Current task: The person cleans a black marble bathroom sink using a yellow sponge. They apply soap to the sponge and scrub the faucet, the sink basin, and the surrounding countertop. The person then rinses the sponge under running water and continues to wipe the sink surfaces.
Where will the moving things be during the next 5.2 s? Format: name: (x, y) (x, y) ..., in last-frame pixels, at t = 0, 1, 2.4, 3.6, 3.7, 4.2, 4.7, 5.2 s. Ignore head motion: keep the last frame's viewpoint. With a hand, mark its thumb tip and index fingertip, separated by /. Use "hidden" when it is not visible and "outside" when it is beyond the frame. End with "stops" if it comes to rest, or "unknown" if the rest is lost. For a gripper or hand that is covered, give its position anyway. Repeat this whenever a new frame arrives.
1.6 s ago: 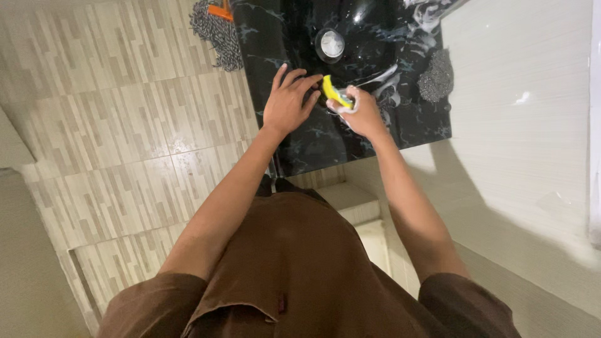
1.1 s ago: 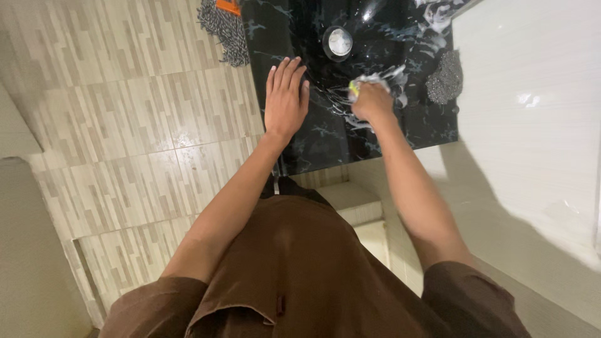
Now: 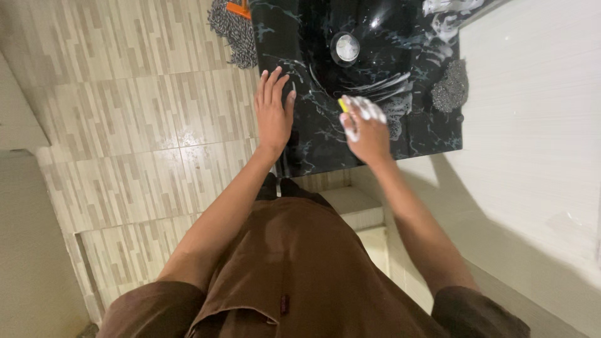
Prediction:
yellow and green sponge: (347, 107) (402, 59) (381, 106) (343, 140) (369, 133) (333, 118) (315, 113) (337, 122)
left hand: (292, 93)/(285, 76) (281, 93)/(283, 83) (275, 90)/(281, 79) (285, 96)/(292, 84) (284, 96)/(292, 84) (290, 95)/(296, 84) (301, 96)/(302, 85) (286, 112)/(299, 95)
right hand: (345, 115)/(346, 98) (382, 79)/(383, 65) (371, 114)/(377, 92) (329, 134)/(341, 111) (356, 126)/(374, 107) (318, 114)/(336, 93) (303, 124)/(311, 93) (323, 121)/(340, 100)

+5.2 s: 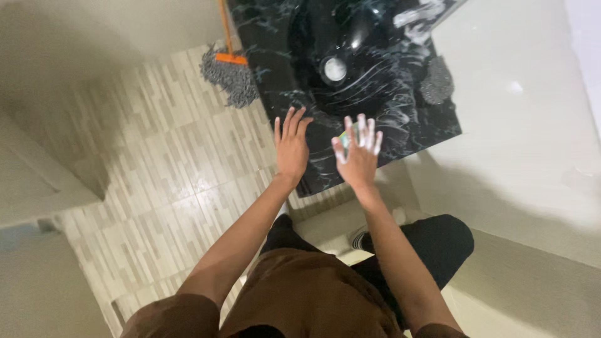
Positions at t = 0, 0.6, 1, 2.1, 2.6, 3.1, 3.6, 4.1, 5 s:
yellow and green sponge: (348, 138) (348, 137) (396, 124) (418, 116) (429, 121) (391, 129) (368, 134) (349, 145) (389, 129)
left hand: (299, 136)/(309, 119) (316, 128)/(318, 118) (315, 122)/(312, 112) (313, 119)/(311, 110) stops
right hand: (335, 139)/(348, 117) (335, 140)/(350, 119) (377, 128)/(392, 108) (405, 109)/(421, 96) (415, 120)/(429, 105) (377, 131)/(386, 111) (355, 139)/(361, 118) (336, 154)/(340, 131) (379, 131)/(392, 112)

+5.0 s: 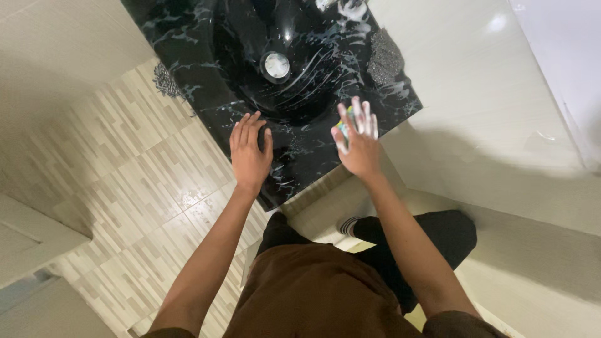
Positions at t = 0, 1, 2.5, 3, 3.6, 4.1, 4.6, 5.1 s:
yellow and green sponge: (348, 123) (330, 121) (312, 136) (334, 122) (287, 142) (304, 130) (328, 132) (311, 153)
left hand: (267, 131)/(263, 122) (277, 133)/(270, 118) (280, 131)/(272, 120) (276, 136)/(275, 125) (260, 137)/(257, 122) (258, 135)/(256, 124) (251, 137)/(254, 125) (243, 137)/(249, 122)
right hand: (339, 128)/(347, 105) (317, 127)/(321, 104) (298, 140)/(305, 116) (328, 126)/(330, 102) (285, 140)/(293, 112) (304, 126)/(310, 101) (321, 136)/(331, 110) (304, 159)/(309, 131)

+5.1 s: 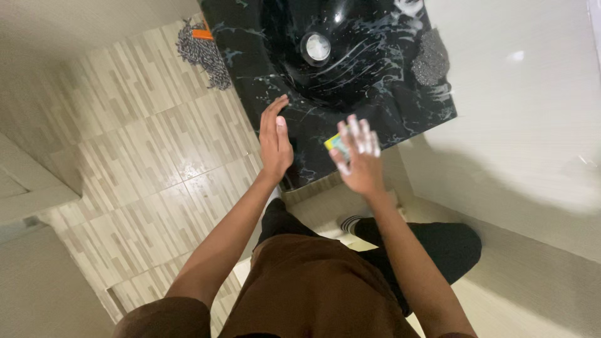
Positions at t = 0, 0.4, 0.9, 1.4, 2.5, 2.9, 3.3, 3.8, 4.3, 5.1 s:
yellow and green sponge: (340, 145) (301, 133) (350, 120) (304, 147) (272, 78) (274, 108) (300, 112) (311, 113) (393, 113) (416, 104)
left hand: (280, 116)/(286, 102) (280, 117)/(285, 102) (275, 117)/(280, 100) (275, 120)/(280, 101) (293, 99)/(289, 72) (292, 131)/(288, 102) (317, 135)/(314, 110) (288, 118)/(276, 94) (312, 122)/(306, 102) (309, 120)/(304, 102)
right hand: (332, 149)/(342, 122) (300, 142)/(303, 114) (342, 125)/(355, 101) (307, 151)/(310, 123) (336, 120)/(350, 102) (324, 128)/(331, 105) (322, 120)/(326, 99) (294, 137)/(291, 113) (376, 123)/(389, 101) (412, 116)/(413, 93)

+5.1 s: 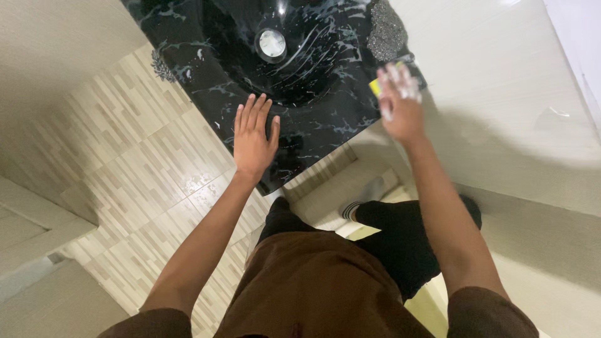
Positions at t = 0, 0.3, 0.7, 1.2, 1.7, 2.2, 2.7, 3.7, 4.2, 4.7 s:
yellow and green sponge: (386, 82) (322, 115) (382, 84) (268, 141) (276, 101) (280, 131) (238, 77) (191, 20) outside hidden
left hand: (277, 118)/(269, 100) (274, 117)/(269, 104) (270, 122)/(267, 108) (229, 141)/(239, 106) (240, 146)/(237, 110) (283, 146)/(271, 121) (243, 97)/(227, 69) (198, 36)/(178, 9) outside unknown
right hand: (384, 94)/(381, 71) (324, 129)/(323, 105) (374, 95)/(376, 73) (266, 174)/(254, 151) (274, 111)/(274, 86) (290, 122)/(281, 98) (270, 117)/(271, 96) (215, 125)/(243, 70) (173, 89)/(207, 18) (173, 71)/outside

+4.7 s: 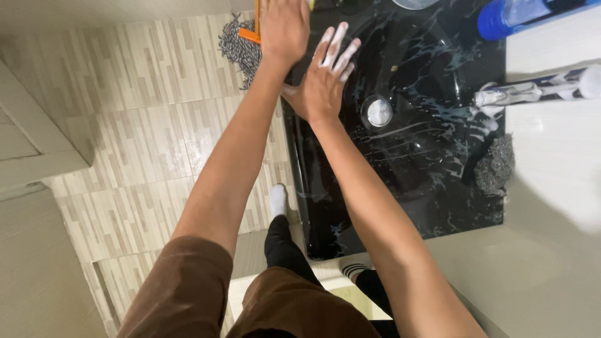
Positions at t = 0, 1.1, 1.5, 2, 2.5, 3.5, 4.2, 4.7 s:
yellow and green sponge: hidden (332, 10) outside outside (322, 72) outside (324, 83) (355, 172)
right hand: (278, 83)/(337, 29) (286, 84)/(334, 24) (279, 46)/outside (290, 55)/outside (286, 136)/(323, 90) (317, 50)/outside (305, 137)/(325, 101) (343, 191)/(364, 165)

